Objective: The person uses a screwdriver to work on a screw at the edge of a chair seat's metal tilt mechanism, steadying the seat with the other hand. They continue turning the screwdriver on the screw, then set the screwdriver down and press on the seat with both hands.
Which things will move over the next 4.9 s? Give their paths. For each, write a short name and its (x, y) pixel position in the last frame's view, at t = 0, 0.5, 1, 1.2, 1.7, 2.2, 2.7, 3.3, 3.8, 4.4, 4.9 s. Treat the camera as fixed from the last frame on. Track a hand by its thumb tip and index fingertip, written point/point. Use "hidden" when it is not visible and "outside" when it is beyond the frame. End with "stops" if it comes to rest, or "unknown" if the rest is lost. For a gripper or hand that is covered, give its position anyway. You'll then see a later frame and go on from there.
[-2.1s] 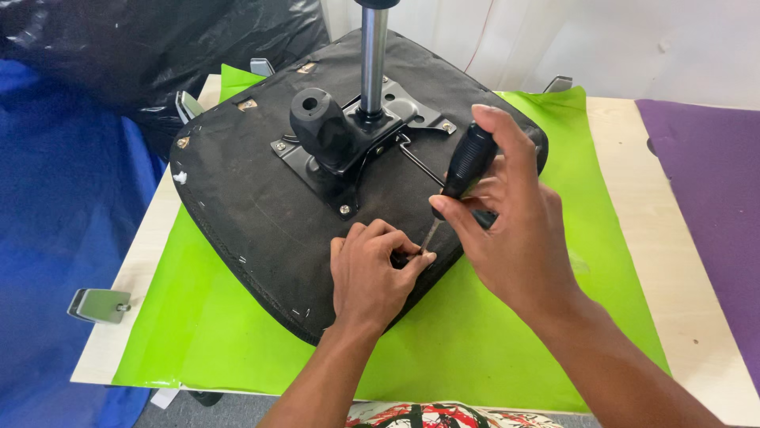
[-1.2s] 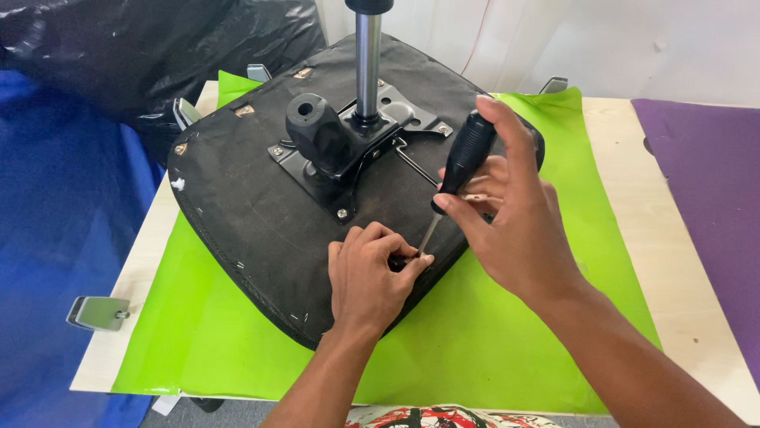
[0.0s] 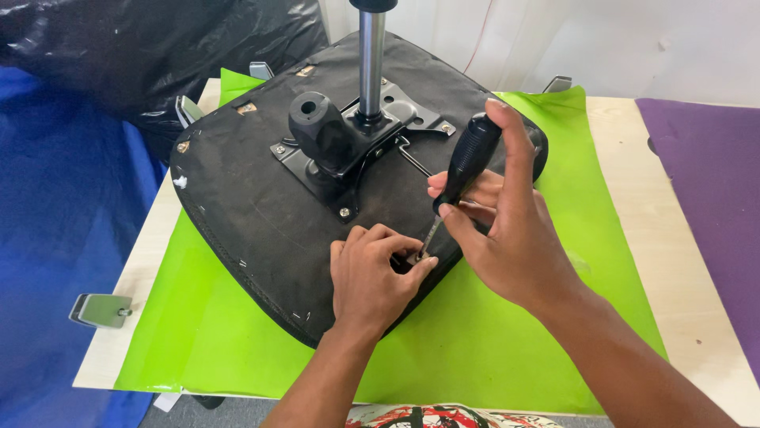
right hand: (447, 207)/(498, 109) (444, 212)/(498, 112) (446, 211)/(505, 110) (444, 208)/(501, 107) (441, 203)/(505, 107) (457, 200)/(508, 108) (453, 201)/(502, 111) (438, 195)/(492, 113) (434, 196)/(488, 106) (451, 201)/(500, 103) (434, 201)/(485, 102)

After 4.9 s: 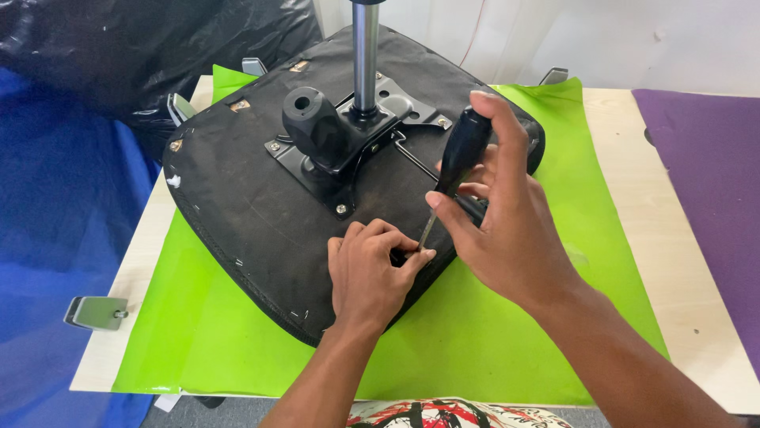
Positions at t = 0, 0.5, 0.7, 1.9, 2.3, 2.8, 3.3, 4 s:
black-handled screwdriver: (458, 159) (459, 156) (471, 161) (466, 155) (459, 158) (470, 159) (484, 170) (468, 159)
right hand: (432, 196)/(482, 95) (440, 194)/(486, 99) (436, 193)/(493, 103) (444, 189)/(498, 93) (439, 197)/(489, 97) (428, 232)/(446, 161) (429, 234)/(437, 226) (427, 232)/(424, 213)

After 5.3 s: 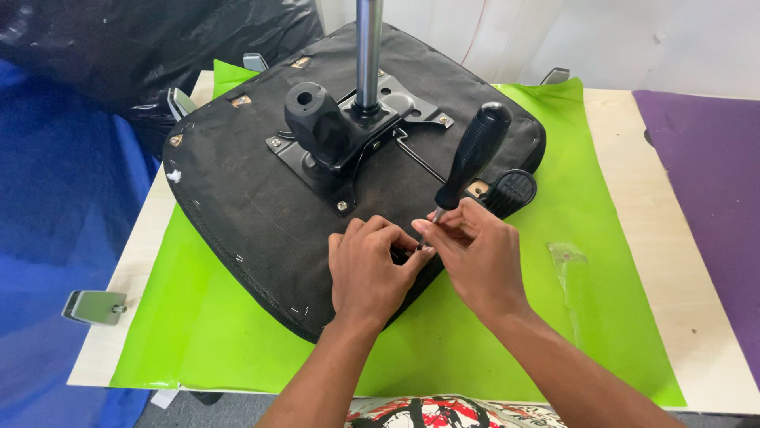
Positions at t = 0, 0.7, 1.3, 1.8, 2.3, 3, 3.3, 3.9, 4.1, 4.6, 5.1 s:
black-handled screwdriver: (469, 159) (465, 156) (470, 150) (473, 152) (478, 160) (454, 148) (468, 153) (470, 162) (467, 147) stops
right hand: (421, 224)/(437, 226) (420, 224)/(425, 214) (422, 223)/(430, 222) (424, 230)/(432, 219) (423, 234)/(439, 229) (423, 223)/(420, 213) (422, 224)/(436, 223) (419, 230)/(432, 226) (425, 227)/(423, 207) stops

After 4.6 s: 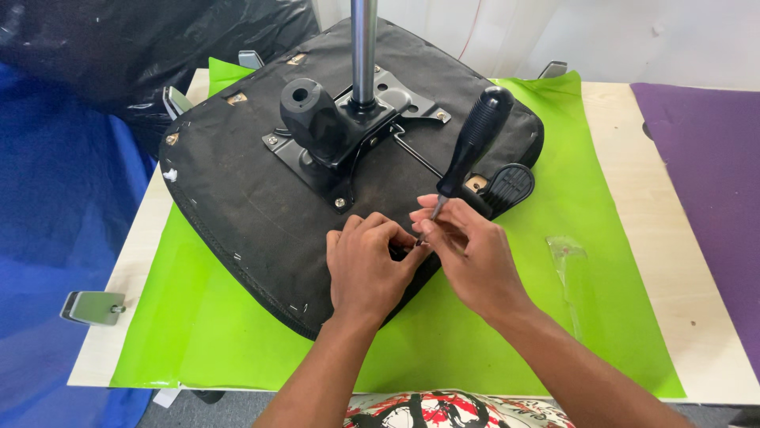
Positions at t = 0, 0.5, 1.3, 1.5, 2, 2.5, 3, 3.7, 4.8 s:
right hand: (424, 224)/(422, 206) (424, 224)/(420, 209) (419, 226)/(433, 224) (423, 225)/(425, 211) (422, 225)/(432, 214) (417, 228)/(433, 225) (424, 224)/(434, 219) (426, 222)/(422, 205) (427, 222)/(435, 210)

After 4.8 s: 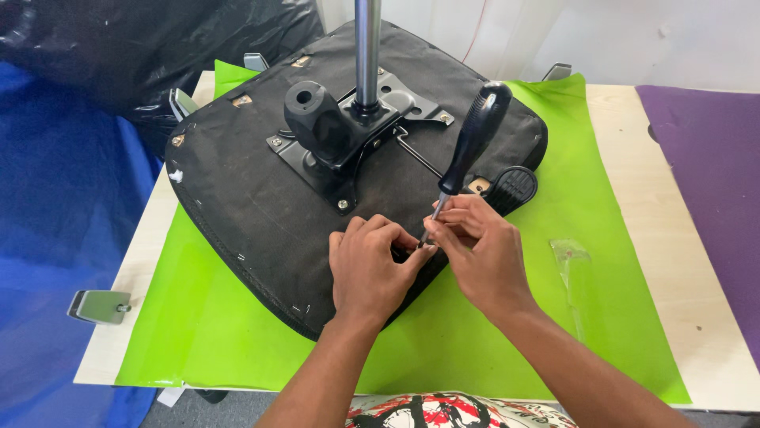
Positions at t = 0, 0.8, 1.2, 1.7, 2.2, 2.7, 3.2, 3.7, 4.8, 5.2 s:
black-handled screwdriver: (470, 141) (492, 163) (466, 153) (461, 153) (476, 154) (477, 148) (479, 165) (480, 162) (466, 152) (458, 149)
right hand: (430, 224)/(438, 212) (432, 224)/(426, 203) (424, 221)/(420, 216) stops

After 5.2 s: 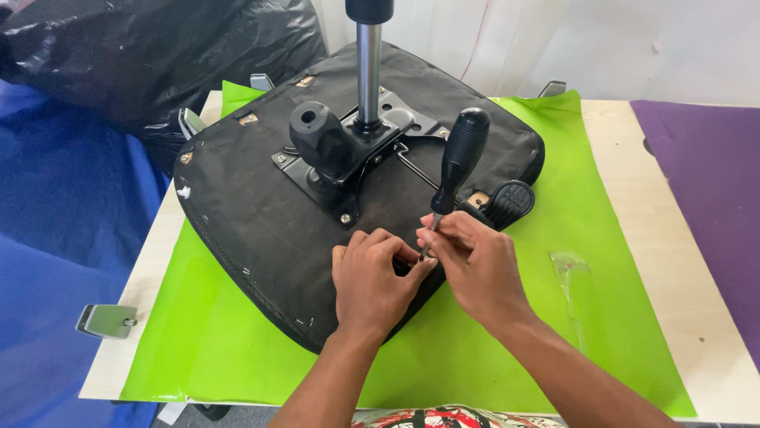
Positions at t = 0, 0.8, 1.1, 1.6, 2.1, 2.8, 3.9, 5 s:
black-handled screwdriver: (457, 163) (465, 168) (457, 169) (468, 167) (455, 162) (468, 175) (467, 168) (456, 176)
right hand: (429, 234)/(427, 227) (424, 235)/(422, 220) (423, 236)/(435, 238) (428, 236)/(433, 232) (427, 234)/(425, 228) (420, 240)/(436, 237) (427, 239)/(424, 231) (420, 241)/(441, 240)

